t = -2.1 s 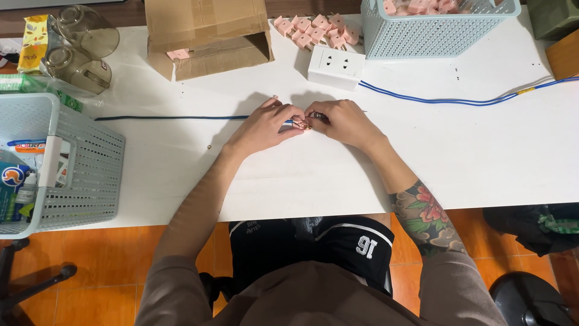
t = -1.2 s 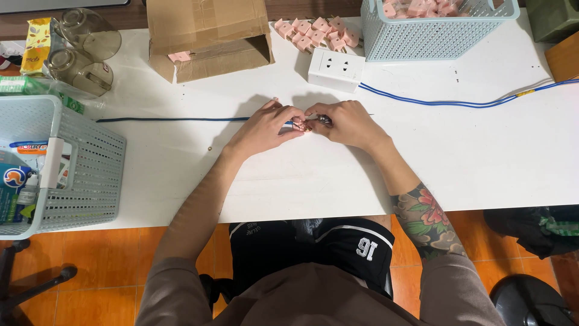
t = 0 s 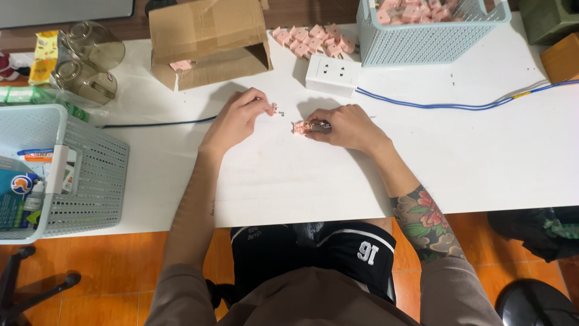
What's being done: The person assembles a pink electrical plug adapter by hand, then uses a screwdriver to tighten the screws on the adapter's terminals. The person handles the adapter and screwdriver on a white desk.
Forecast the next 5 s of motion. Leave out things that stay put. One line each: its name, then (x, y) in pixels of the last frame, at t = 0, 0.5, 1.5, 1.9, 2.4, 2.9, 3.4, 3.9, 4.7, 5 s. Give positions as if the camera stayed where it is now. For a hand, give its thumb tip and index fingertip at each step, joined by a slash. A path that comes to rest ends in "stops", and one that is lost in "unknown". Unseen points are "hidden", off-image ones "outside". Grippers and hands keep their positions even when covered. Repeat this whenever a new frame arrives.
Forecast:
pink plug cover: hidden hidden (323, 116) (323, 116) (323, 116) (321, 116) (320, 115) (319, 115) (302, 117) (301, 127)
clear-handled screwdriver: (324, 126) (323, 127) (330, 88) (319, 102) (314, 107) (312, 109) (311, 110) (334, 105) (322, 118) (319, 128)
left hand: (263, 114)/(266, 114) (271, 119)/(272, 105) (303, 133)/(303, 123) (303, 135)/(299, 126) (303, 135)/(296, 127) (304, 134)/(297, 127) (303, 135)/(295, 127) (299, 126)/(300, 112) (292, 107)/(293, 107) (275, 95)/(280, 94)
right hand: (312, 135)/(313, 124) (310, 136)/(310, 124) (323, 94)/(321, 75) (317, 101)/(311, 83) (316, 106)/(306, 90) (308, 111)/(305, 92) (307, 112)/(299, 99) (322, 120)/(323, 105) (302, 128)/(305, 112) (304, 138)/(305, 122)

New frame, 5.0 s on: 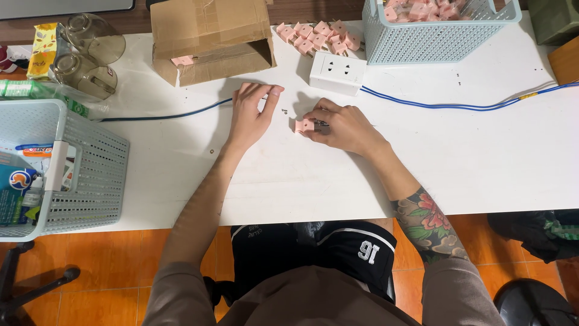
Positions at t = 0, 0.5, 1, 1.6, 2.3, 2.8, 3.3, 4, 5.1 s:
pink plug body with metal prongs: (303, 129) (304, 128) (303, 128) (303, 129) (308, 123) (306, 114) (268, 74) (300, 101) (302, 97)
pink plug cover: (304, 125) (305, 125) (304, 125) (304, 126) (309, 120) (307, 112) (268, 73) (299, 100) (301, 96)
clear-handled screwdriver: (323, 126) (322, 127) (321, 124) (319, 126) (323, 120) (323, 118) (298, 110) (322, 108) (324, 108)
left hand: (279, 92)/(283, 91) (283, 112)/(280, 110) (288, 113)/(282, 111) (297, 123)/(292, 120) (304, 131)/(304, 122) (300, 118)/(302, 115) (270, 84)/(262, 71) (304, 106)/(306, 100) (304, 106)/(306, 98)
right hand: (307, 136)/(308, 120) (309, 138)/(308, 120) (308, 139)/(310, 121) (307, 139)/(309, 122) (308, 133)/(312, 116) (305, 124)/(309, 107) (288, 113)/(289, 105) (307, 103)/(307, 103) (307, 102)/(307, 100)

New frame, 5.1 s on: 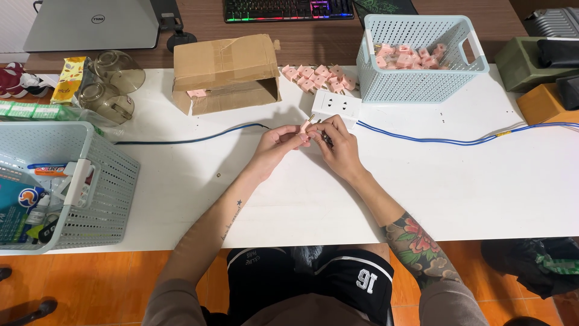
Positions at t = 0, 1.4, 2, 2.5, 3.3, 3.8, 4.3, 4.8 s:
pink plug body with metal prongs: (306, 129) (281, 107) (285, 108) (284, 109) (286, 110) (292, 113) (296, 116) (297, 117)
pink plug cover: (305, 128) (282, 107) (285, 109) (285, 110) (286, 111) (293, 113) (297, 117) (298, 118)
clear-handled screwdriver: (326, 139) (328, 119) (320, 126) (320, 130) (316, 126) (314, 127) (319, 130) (322, 131)
left hand: (308, 136)/(309, 129) (280, 118)/(278, 111) (282, 118)/(281, 113) (278, 116)/(280, 111) (281, 118)/(282, 112) (291, 124)/(288, 116) (292, 127)/(290, 118) (292, 129)/(291, 122)
right hand: (311, 133)/(311, 131) (330, 122)/(337, 112) (320, 131)/(322, 123) (318, 134)/(319, 126) (324, 134)/(319, 128) (317, 133)/(317, 126) stops

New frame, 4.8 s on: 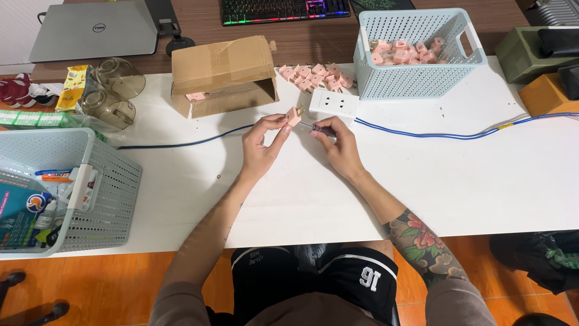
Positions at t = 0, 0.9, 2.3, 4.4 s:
clear-handled screwdriver: (319, 129) (313, 127) (309, 134) (322, 142)
left hand: (289, 129)/(288, 122) (287, 127)/(286, 121) (281, 126)/(283, 122) (233, 122)/(224, 110)
right hand: (313, 132)/(314, 126) (315, 129)/(312, 128) (312, 138)/(308, 143) (185, 44)/(192, 47)

